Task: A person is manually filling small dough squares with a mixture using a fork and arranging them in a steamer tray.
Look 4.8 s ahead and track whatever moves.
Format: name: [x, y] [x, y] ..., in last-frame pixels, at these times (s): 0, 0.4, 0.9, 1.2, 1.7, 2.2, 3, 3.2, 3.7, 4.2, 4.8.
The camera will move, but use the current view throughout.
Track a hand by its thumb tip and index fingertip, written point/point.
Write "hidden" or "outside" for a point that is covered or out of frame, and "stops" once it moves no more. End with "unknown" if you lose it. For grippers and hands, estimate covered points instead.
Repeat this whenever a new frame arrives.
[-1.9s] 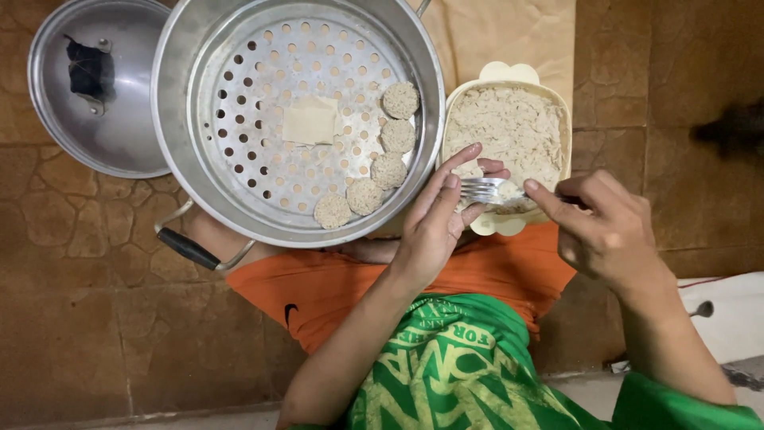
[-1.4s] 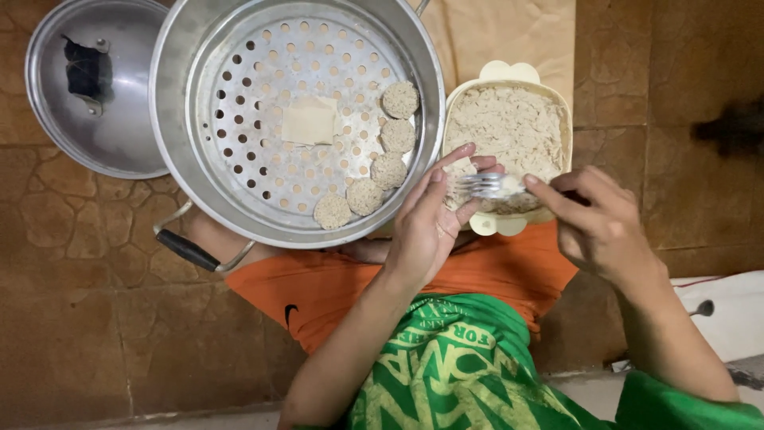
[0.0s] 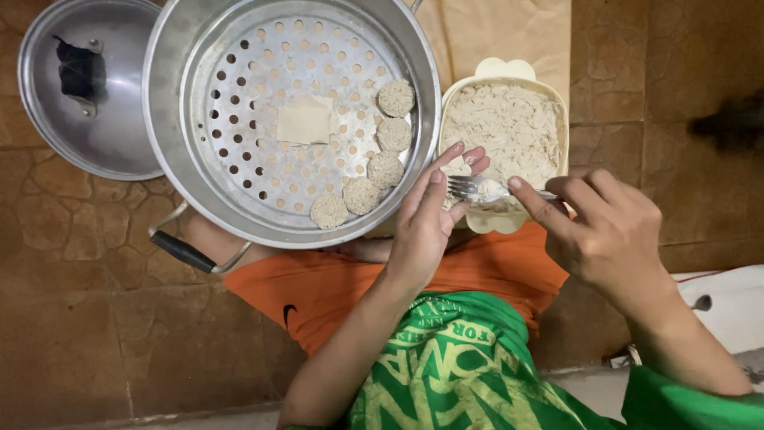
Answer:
metal fork: [511, 192] [532, 185] [518, 185] [531, 184] [512, 190] [523, 182] [526, 189] [509, 197] [502, 206] [524, 190] [507, 204]
dough wrapper with filling: [455, 180] [454, 179] [452, 181] [453, 181] [458, 184] [452, 186] [444, 180] [448, 184] [451, 182] [451, 181] [441, 197]
left hand: [439, 174]/[465, 144] [437, 172]/[466, 141] [435, 172]/[463, 143] [435, 176]/[462, 140] [440, 179]/[469, 142] [434, 180]/[464, 146] [425, 174]/[449, 141] [429, 179]/[455, 144] [432, 180]/[452, 143] [436, 179]/[458, 138] [430, 171]/[456, 176]
right hand: [556, 200]/[514, 175] [583, 202]/[546, 178] [572, 194]/[527, 174] [573, 204]/[542, 176] [567, 203]/[524, 175] [579, 207]/[535, 173] [577, 208]/[543, 178] [562, 208]/[520, 183] [557, 205]/[513, 188] [577, 195]/[536, 178] [559, 208]/[515, 186]

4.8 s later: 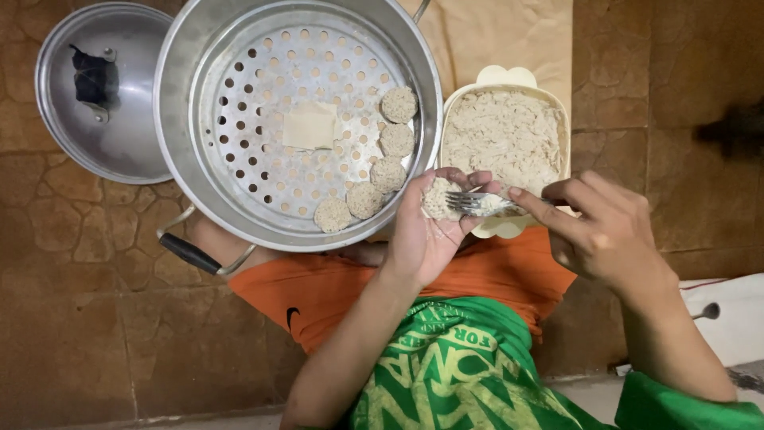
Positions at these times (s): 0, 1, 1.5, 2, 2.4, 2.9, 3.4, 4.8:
metal fork: [507, 207] [497, 218] [509, 214] [534, 203] [566, 148] [526, 130] [512, 129] [504, 133]
dough wrapper with filling: [442, 199] [445, 198] [435, 210] [429, 207] [404, 184] stops
left hand: [431, 174]/[457, 179] [431, 176]/[459, 166] [427, 181]/[446, 157] [423, 179]/[447, 160] [391, 152]/[424, 133] stops
right hand: [559, 212]/[515, 190] [544, 233]/[505, 202] [559, 227]/[522, 201] [576, 210]/[546, 193] [598, 149]/[602, 146] [546, 119]/[558, 116] [528, 124]/[550, 123] [510, 138]/[531, 126]

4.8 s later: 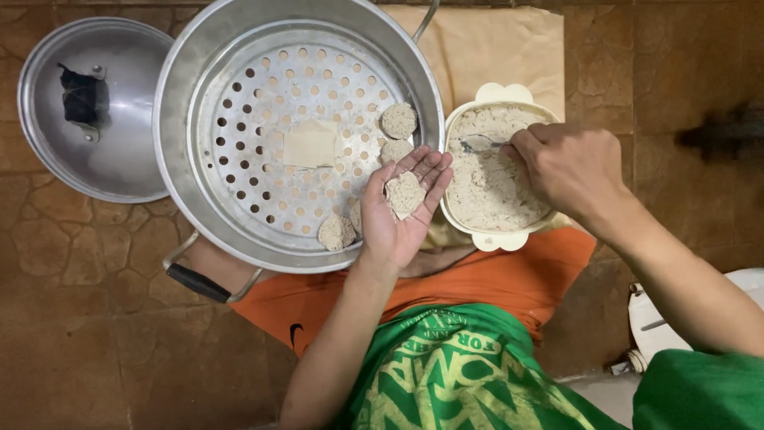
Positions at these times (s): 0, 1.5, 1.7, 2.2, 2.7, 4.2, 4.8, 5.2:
metal fork: [501, 143] [501, 164] [505, 168] [519, 175] [473, 209] [500, 225] [490, 225] [499, 222]
dough wrapper with filling: [405, 193] [405, 193] [407, 194] [415, 198] [431, 217] [440, 221] [440, 221] [432, 219]
left hand: [392, 162]/[423, 149] [391, 162]/[423, 147] [393, 163]/[425, 147] [400, 168]/[436, 143] [420, 176]/[460, 148] [441, 191]/[470, 165] [438, 191]/[468, 168] [427, 187]/[459, 164]
right hand: [508, 149]/[527, 136] [517, 159]/[528, 155] [522, 163]/[537, 167] [571, 204]/[533, 171] [518, 211]/[479, 202] [553, 234]/[512, 215] [538, 239]/[500, 215] [550, 234]/[512, 214]

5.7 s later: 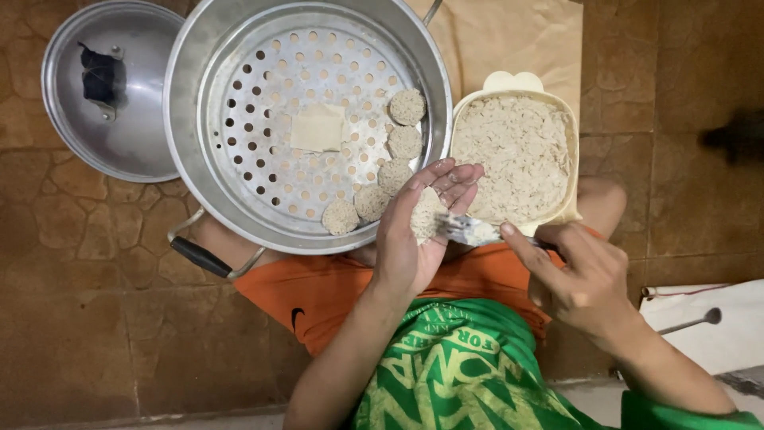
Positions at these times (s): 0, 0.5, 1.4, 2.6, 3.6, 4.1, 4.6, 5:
metal fork: [497, 234] [501, 226] [490, 227] [490, 222] [483, 226] [481, 225] [478, 226] [494, 223]
left hand: [421, 182]/[452, 163] [428, 183]/[463, 162] [433, 184]/[465, 166] [419, 183]/[447, 144] [427, 191]/[449, 164] [426, 191]/[446, 168] stops
right hand: [539, 252]/[507, 225] [550, 248]/[511, 217] [539, 249]/[501, 217] [537, 224]/[501, 207] [532, 243]/[490, 217] [536, 249]/[492, 216] [535, 240]/[490, 215] [537, 228]/[506, 214]

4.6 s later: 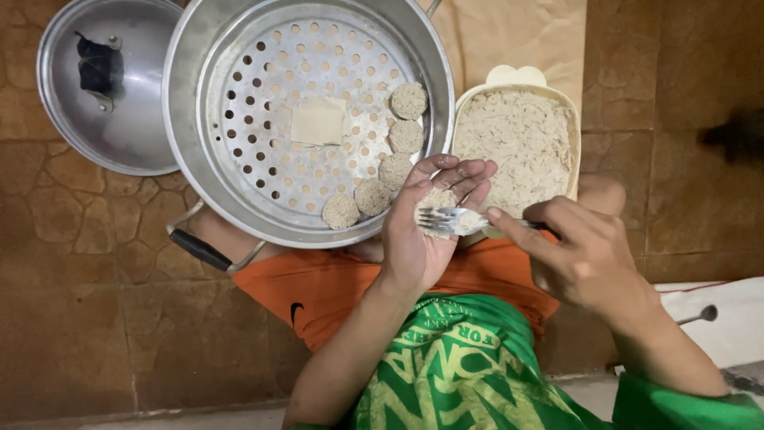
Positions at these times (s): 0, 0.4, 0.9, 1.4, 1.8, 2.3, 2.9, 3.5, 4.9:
metal fork: [481, 221] [497, 218] [504, 211] [499, 222] [509, 211] [500, 214] [494, 203] [508, 206] [499, 215]
dough wrapper with filling: [436, 213] [433, 214] [427, 202] [431, 205] [432, 206] [439, 207] [446, 196] [433, 196] [440, 197]
left hand: [430, 185]/[451, 160] [429, 186]/[445, 163] [419, 174]/[446, 144] [424, 178]/[448, 156] [427, 181]/[458, 155] [434, 180]/[466, 155] [439, 166]/[473, 145] [424, 171]/[467, 142] [422, 165]/[465, 155]
right hand: [538, 236]/[493, 210] [540, 224]/[510, 209] [563, 217]/[519, 202] [554, 220]/[511, 209] [560, 231]/[520, 203] [546, 230]/[510, 206] [540, 227]/[500, 195] [566, 219]/[517, 193] [549, 235]/[512, 208]

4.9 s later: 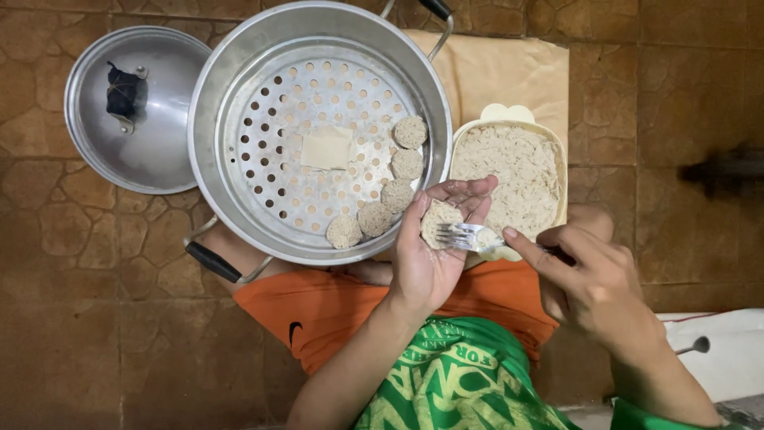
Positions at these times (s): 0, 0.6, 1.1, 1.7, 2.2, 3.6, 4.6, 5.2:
metal fork: [497, 241] [502, 234] [508, 230] [568, 181] [547, 170] [537, 182] [535, 189] [477, 220]
dough wrapper with filling: [441, 223] [435, 220] [429, 226] [409, 199] [407, 200] [412, 201] [421, 206] [439, 227]
left hand: [424, 193]/[464, 184] [421, 195]/[454, 181] [425, 197]/[447, 177] [393, 170]/[424, 154] [393, 171]/[423, 157] [401, 173]/[427, 158] [412, 180]/[443, 157] [435, 193]/[468, 169]
right hand: [545, 261]/[509, 235] [542, 263]/[515, 229] [564, 238]/[523, 220] [586, 180]/[617, 206] [573, 167]/[590, 169] [543, 176]/[562, 185] [565, 206]/[544, 180] [517, 219]/[480, 209]

